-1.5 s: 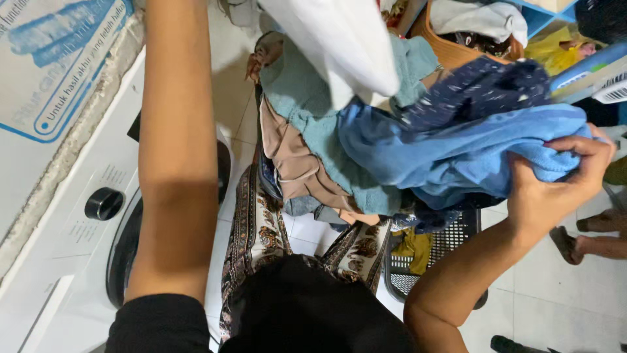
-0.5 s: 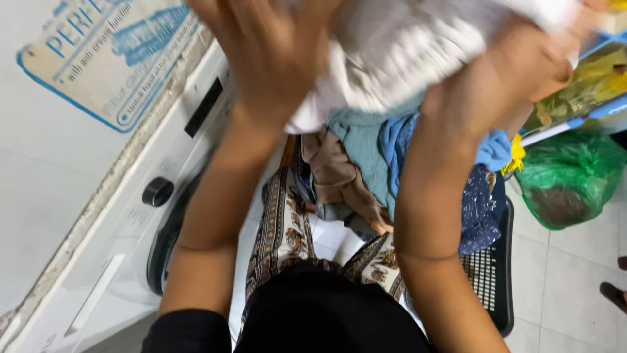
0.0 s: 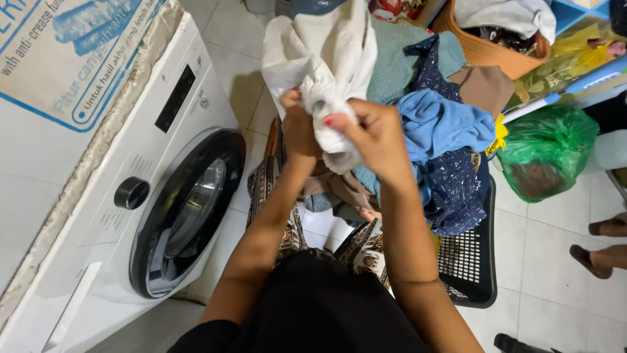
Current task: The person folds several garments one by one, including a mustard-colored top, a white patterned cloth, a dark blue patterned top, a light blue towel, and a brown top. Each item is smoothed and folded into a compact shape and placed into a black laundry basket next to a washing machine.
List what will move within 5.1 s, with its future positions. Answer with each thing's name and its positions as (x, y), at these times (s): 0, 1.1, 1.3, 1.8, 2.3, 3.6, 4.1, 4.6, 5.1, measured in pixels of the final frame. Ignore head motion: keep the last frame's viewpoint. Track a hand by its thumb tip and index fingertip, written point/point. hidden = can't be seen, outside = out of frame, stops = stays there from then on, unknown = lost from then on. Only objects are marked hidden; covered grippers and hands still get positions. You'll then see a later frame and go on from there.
white garment with beige pattern: (321, 74) (360, 119) (355, 109) (333, 73) (331, 96) (332, 121) (323, 115) (333, 140) (302, 161)
left hand: (308, 107)/(298, 90) (283, 100)/(299, 83) (310, 127)/(292, 94) (279, 110)/(280, 109) (285, 143)/(269, 134) (268, 79)/(275, 64) (313, 140)/(302, 110) (277, 127)/(304, 106) (283, 81)/(327, 98)
right hand: (338, 117)/(342, 118) (429, 105)/(416, 86) (421, 101)/(416, 74) (363, 115)/(377, 63) (372, 111)/(355, 91) (383, 114)/(379, 97) (348, 123)/(359, 114) (358, 136)/(364, 114) (354, 157)/(347, 140)

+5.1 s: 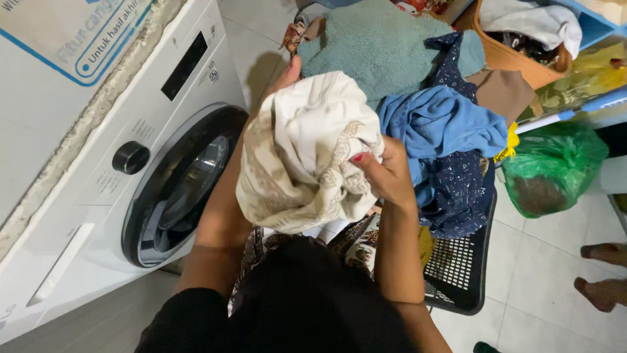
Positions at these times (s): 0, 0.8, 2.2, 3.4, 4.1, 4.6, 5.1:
white garment with beige pattern: (309, 147) (388, 98) (360, 110) (315, 116) (306, 126) (355, 80) (311, 153)
left hand: (299, 61)/(342, 85) (324, 96)/(313, 66) (245, 67)/(232, 60) (264, 30)/(293, 32) (273, 50)/(295, 46) (351, 181)/(314, 83) (264, 94)/(285, 61)
right hand: (363, 148)/(357, 130) (442, 117)/(431, 91) (487, 102)/(475, 102) (375, 102)/(394, 64) (457, 74)/(431, 57) (477, 44)/(457, 33) (436, 18)/(452, 18)

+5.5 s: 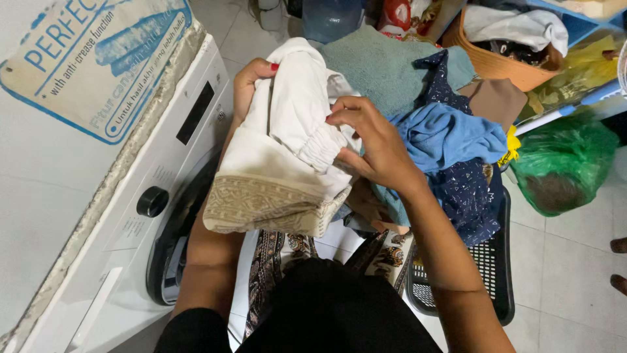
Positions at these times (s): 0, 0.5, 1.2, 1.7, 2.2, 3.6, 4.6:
white garment with beige pattern: (284, 142) (327, 61) (414, 124) (398, 115) (362, 61) (323, 139) (363, 110)
left hand: (276, 73)/(310, 74) (212, 130)/(208, 88) (289, 126)/(287, 102) (317, 120)/(310, 86) (316, 93)/(318, 55) (290, 93)/(333, 93) (317, 155)/(334, 113)
right hand: (330, 154)/(324, 118) (373, 59)/(396, 40) (561, 115)/(536, 73) (461, 90)/(464, 53) (418, 100)/(421, 62) (352, 155)/(341, 125) (413, 91)/(400, 76)

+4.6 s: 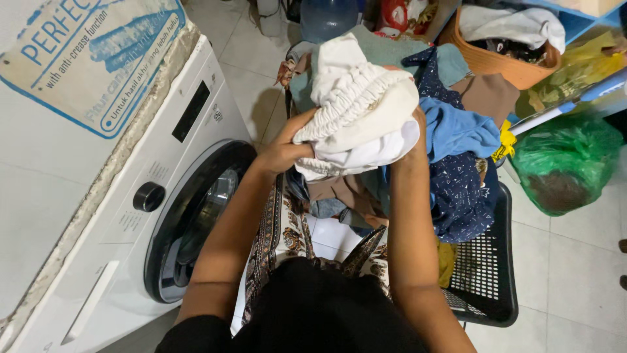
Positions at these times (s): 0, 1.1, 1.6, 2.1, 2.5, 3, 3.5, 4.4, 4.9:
white garment with beige pattern: (358, 110) (316, 99) (342, 100) (319, 92) (323, 115) (336, 142) (326, 135) (338, 121) (293, 114)
left hand: (312, 155)/(328, 113) (281, 162)/(292, 144) (274, 141)/(297, 127) (209, 100)/(235, 78) (183, 76)/(206, 64) (279, 135)/(277, 96) (262, 100)/(273, 80) (273, 122)/(244, 81) (196, 43)/outside
right hand: (406, 90)/(393, 76) (379, 126)/(356, 117) (367, 128)/(345, 117) (469, 143)/(475, 116) (438, 96)/(455, 82) (414, 123)/(432, 100) (337, 137)/(336, 108) (451, 96)/(472, 85) (411, 121)/(419, 111)

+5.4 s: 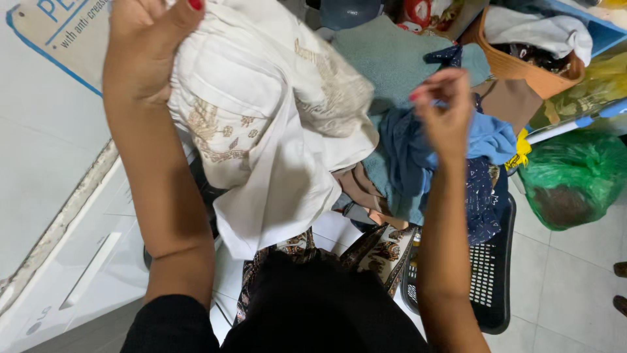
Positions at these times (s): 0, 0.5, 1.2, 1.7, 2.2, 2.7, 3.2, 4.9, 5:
white garment with beige pattern: (274, 113) (252, 104) (278, 138) (310, 139) (340, 140) (599, 213) (497, 273) (445, 260) (445, 260)
navy patterned shirt: (482, 201) (482, 201) (482, 201) (482, 201) (482, 201) (482, 201) (482, 201) hidden outside
light blue garment: (470, 139) (470, 139) (470, 139) (470, 139) (470, 139) (470, 139) (470, 139) (415, 146) (422, 150)
left hand: (195, 6)/outside (177, 25)/outside (256, 48)/(208, 29) unknown
right hand: (418, 87)/(435, 77) (361, 93)/(354, 81) (338, 125)/(352, 82) (379, 112)/(399, 90) (357, 171)/(373, 130) (496, 279)/(541, 278) (557, 283)/(583, 270) unknown

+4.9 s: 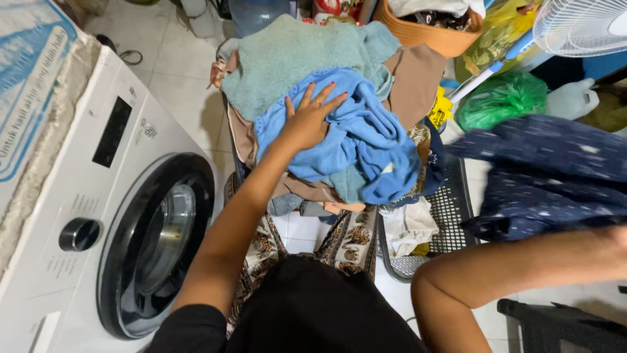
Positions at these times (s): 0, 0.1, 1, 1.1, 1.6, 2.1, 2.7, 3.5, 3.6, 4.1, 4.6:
navy patterned shirt: hidden (563, 190) (299, 118) (286, 119) (392, 91) (340, 124) (323, 145) (310, 135) (307, 136) (299, 135) (333, 129)
light blue garment: (343, 129) (344, 132) (386, 143) stops
left hand: (324, 125)/(343, 95) (346, 126)/(363, 89) (269, 34)/(279, 34) (267, 34)/(284, 31) (342, 135)/(290, 52) (320, 117)/(317, 110) (295, 128)/(257, 69) (279, 78)/(297, 78) (280, 81)/(299, 87) (281, 113)/(264, 59) (255, 121)/(244, 94)

